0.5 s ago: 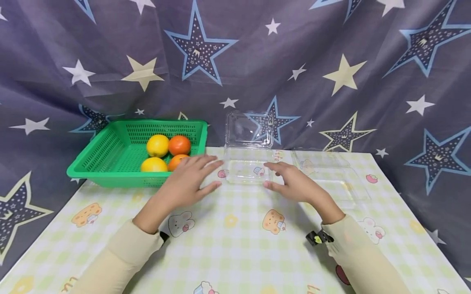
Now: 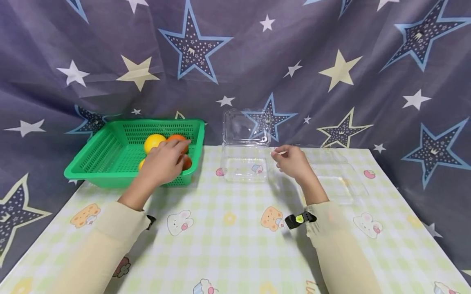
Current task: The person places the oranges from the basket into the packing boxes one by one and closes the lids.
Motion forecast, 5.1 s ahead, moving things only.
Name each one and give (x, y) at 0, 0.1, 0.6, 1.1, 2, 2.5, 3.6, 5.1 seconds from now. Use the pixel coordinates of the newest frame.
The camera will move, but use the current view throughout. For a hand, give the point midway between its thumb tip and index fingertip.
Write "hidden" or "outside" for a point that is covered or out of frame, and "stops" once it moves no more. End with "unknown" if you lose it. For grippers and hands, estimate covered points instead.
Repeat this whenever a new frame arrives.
orange: (186, 163) (186, 163) (180, 162) (181, 163) (179, 148) (183, 122) (241, 144) (244, 160)
left hand: (185, 149) (181, 151) (176, 159) (179, 159) (180, 150) (184, 121) (239, 142) (243, 158)
right hand: (266, 152) (268, 152) (268, 156) (262, 161) stops

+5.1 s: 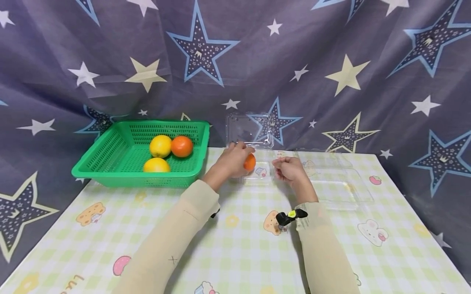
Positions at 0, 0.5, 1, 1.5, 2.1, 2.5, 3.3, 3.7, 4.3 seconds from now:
yellow lemon: (157, 167) (157, 167) (157, 167) (157, 167) (166, 163) (168, 156) (203, 134) (239, 147) (264, 161)
left hand: (247, 160) (235, 154) (193, 147) (164, 160) (163, 166) (166, 159) (201, 136) (237, 150) (262, 162)

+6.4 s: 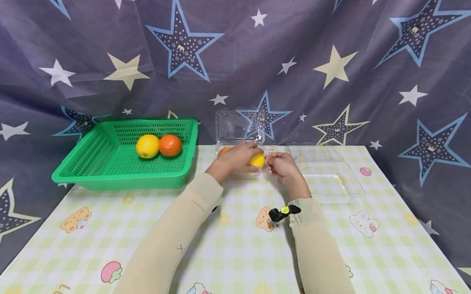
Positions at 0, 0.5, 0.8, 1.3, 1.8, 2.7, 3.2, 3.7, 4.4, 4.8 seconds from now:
left hand: (256, 162) (251, 152) (239, 140) (225, 130) (219, 127) (212, 117) (217, 128) (221, 141) (220, 170) (219, 172)

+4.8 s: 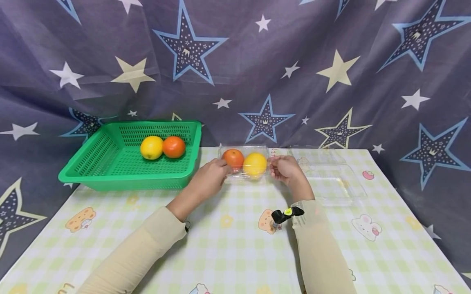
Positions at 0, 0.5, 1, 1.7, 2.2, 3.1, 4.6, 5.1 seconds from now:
left hand: (223, 173) (224, 172) (225, 173) (223, 172) (223, 172) (223, 173) (205, 156) (174, 151)
right hand: (263, 161) (263, 160) (263, 160) (264, 165) (263, 165) (264, 166) (275, 153) (277, 149)

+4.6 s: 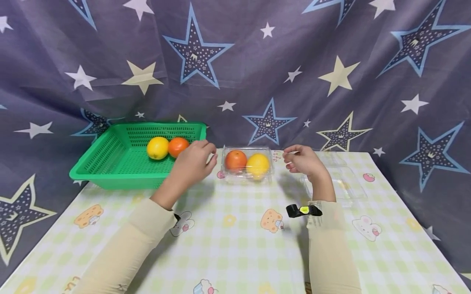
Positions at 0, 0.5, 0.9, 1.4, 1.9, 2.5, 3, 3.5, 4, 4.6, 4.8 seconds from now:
yellow lemon: (158, 148) (158, 148) (158, 148) (159, 148) (159, 148) (160, 151) (164, 152) (163, 155) (164, 144) (180, 132) (191, 133)
clear plastic clamshell box: (333, 180) (333, 180) (333, 180) (333, 180) (333, 180) (325, 180) (317, 180) (309, 179) (305, 178) stops
left hand: (210, 156) (180, 151) (162, 148) (155, 146) (156, 145) (159, 146) (163, 148) (163, 151) (164, 143) (179, 132) (191, 133)
right hand: (278, 154) (280, 150) (292, 155) (317, 162) (342, 166) (342, 175) (333, 176) (329, 176) (323, 175) stops

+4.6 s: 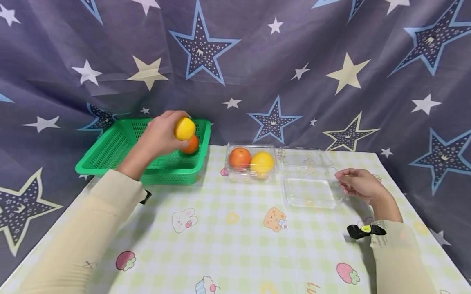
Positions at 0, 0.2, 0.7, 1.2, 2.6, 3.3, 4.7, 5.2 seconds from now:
yellow lemon: (184, 129) (195, 130) (241, 143) (281, 154) (309, 185) (304, 180) stops
left hand: (184, 129) (195, 130) (240, 143) (279, 154) (307, 186) (295, 173) (190, 143) (186, 151)

